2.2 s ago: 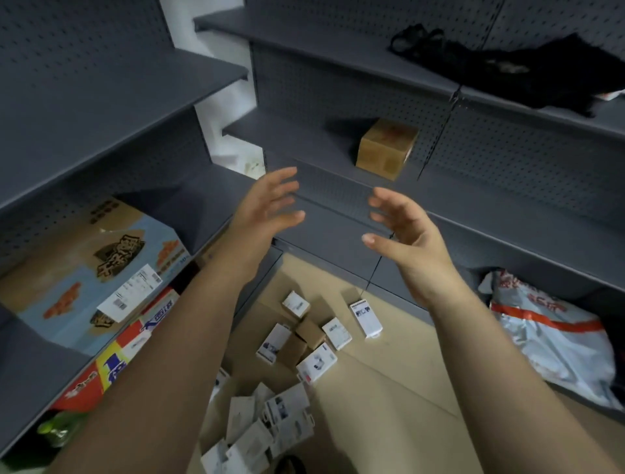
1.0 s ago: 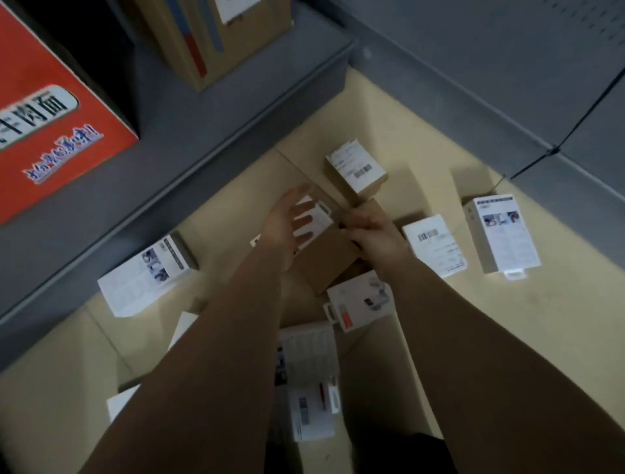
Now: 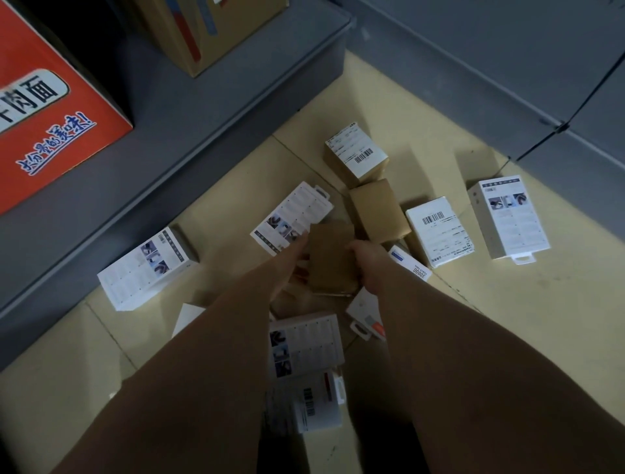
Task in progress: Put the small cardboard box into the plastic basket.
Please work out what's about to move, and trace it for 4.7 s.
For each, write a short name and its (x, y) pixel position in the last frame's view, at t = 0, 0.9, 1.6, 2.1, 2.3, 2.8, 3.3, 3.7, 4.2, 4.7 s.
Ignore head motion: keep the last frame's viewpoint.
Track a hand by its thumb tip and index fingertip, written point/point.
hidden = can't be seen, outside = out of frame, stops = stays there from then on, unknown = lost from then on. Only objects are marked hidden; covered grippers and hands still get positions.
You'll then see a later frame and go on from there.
small cardboard box with full shipping label: (331, 258) (315, 119) (345, 61) outside hidden hidden hidden hidden hidden hidden
left hand: (304, 231)/(314, 246) (310, 128)/(294, 141) (308, 75)/(324, 97) (253, 49)/(273, 47) outside unknown
right hand: (347, 247)/(346, 247) (343, 128)/(352, 87) (364, 94)/(369, 100) (362, 61)/(376, 36) outside unknown

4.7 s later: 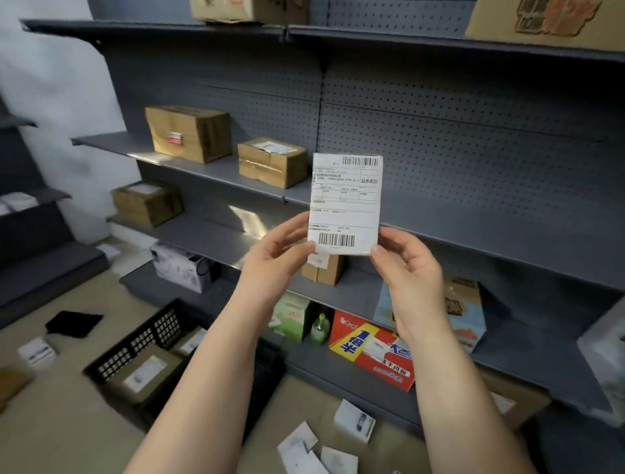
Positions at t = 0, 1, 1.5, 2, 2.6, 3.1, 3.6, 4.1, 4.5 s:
small cardboard box with full shipping label: (345, 203) (59, 252) (83, 223) (119, 176) (124, 169) (134, 184) (155, 225) (166, 274) (165, 315)
left hand: (311, 247)/(316, 216) (27, 291)/(32, 260) (55, 252)/(64, 231) (97, 200)/(103, 183) (108, 186)/(115, 173) (120, 200)/(130, 192) (137, 237)/(147, 230) (148, 281)/(156, 273) (149, 320)/(159, 316)
right hand: (372, 250)/(377, 231) (89, 298)/(102, 264) (100, 256)/(105, 230) (139, 205)/(140, 184) (138, 193)/(141, 176) (138, 206)/(143, 193) (154, 244)/(163, 234) (162, 292)/(172, 283) (157, 325)/(171, 318)

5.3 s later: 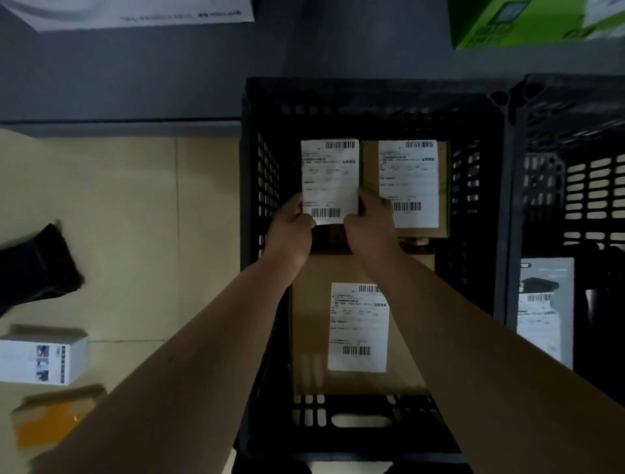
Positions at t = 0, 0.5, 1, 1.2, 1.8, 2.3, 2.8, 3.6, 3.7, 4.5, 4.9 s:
small cardboard box with full shipping label: (330, 182) (331, 165) (304, 217) (304, 217) (304, 217) hidden hidden hidden hidden hidden hidden
left hand: (305, 222)/(316, 193) (303, 217)/(289, 187) (305, 155)/(305, 125) unknown
right hand: (353, 220)/(348, 189) (351, 215)/(352, 182) (422, 217)/(425, 157) outside unknown

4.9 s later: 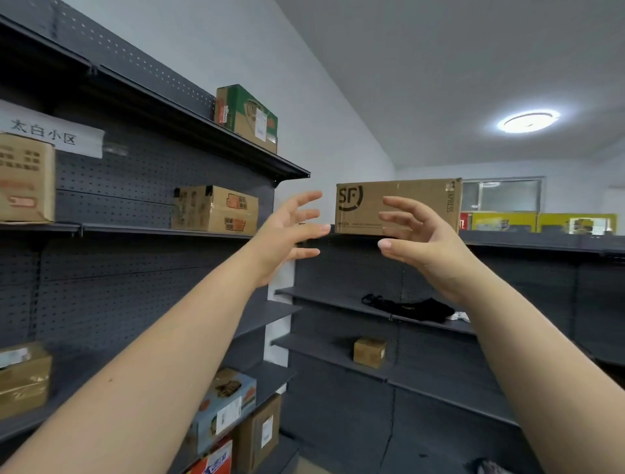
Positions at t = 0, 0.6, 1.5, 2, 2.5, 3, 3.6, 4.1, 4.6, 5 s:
left hand: (328, 225)/(324, 193) (396, 259)/(389, 236) (388, 281)/(387, 269) (388, 295)/(382, 285) (371, 316)/(365, 306) (340, 321)/(335, 313) (318, 395)/(312, 385) (311, 463)/(307, 451) outside outside
right hand: (381, 248)/(381, 202) (432, 280)/(434, 249) (411, 291)/(413, 274) (410, 305)/(407, 290) (385, 325)/(380, 313) (354, 330)/(353, 316) (335, 401)/(334, 391) (325, 457)/(320, 446) outside outside

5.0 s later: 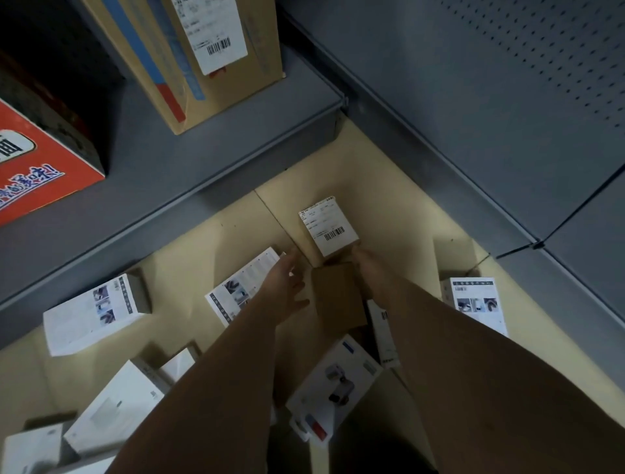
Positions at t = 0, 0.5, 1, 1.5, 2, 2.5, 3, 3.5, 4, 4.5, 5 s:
small cardboard box with wraparound white label: (338, 296) (329, 279) (288, 171) (278, 145) (259, 131) (246, 125) (209, 45) (147, 41) hidden hidden hidden
left hand: (299, 252)/(299, 261) (288, 243)/(307, 261) (222, 132)/(261, 151) (218, 125)/(252, 135) (256, 133)/(246, 125) (240, 148)/(221, 134) (207, 107)/(195, 83) (120, 133)/(127, 113) unknown
right hand: (350, 247)/(340, 257) (352, 235)/(336, 251) (326, 127)/(322, 143) (313, 149)/(317, 124) (304, 169)/(304, 130) (305, 135)/(292, 102) (276, 107)/(274, 78) (228, 134)/(232, 94) unknown

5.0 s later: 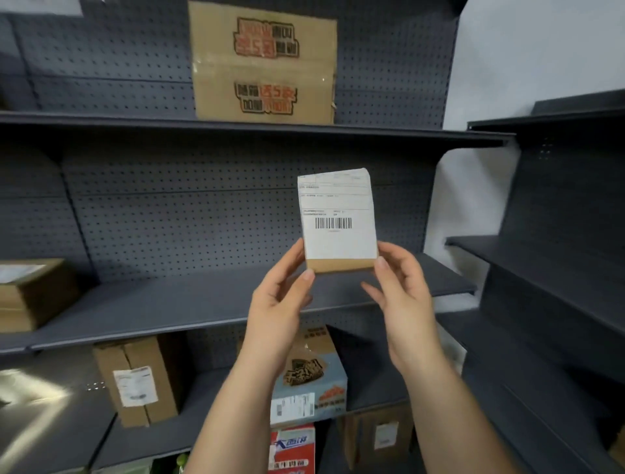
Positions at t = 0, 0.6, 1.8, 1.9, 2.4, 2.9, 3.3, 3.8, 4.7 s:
small cardboard box with wraparound white label: (338, 221) (239, 244) hidden hidden hidden hidden hidden hidden hidden
left hand: (309, 271)/(303, 237) (202, 335)/(183, 285) unknown
right hand: (378, 259)/(376, 243) (297, 293)/(293, 269) unknown

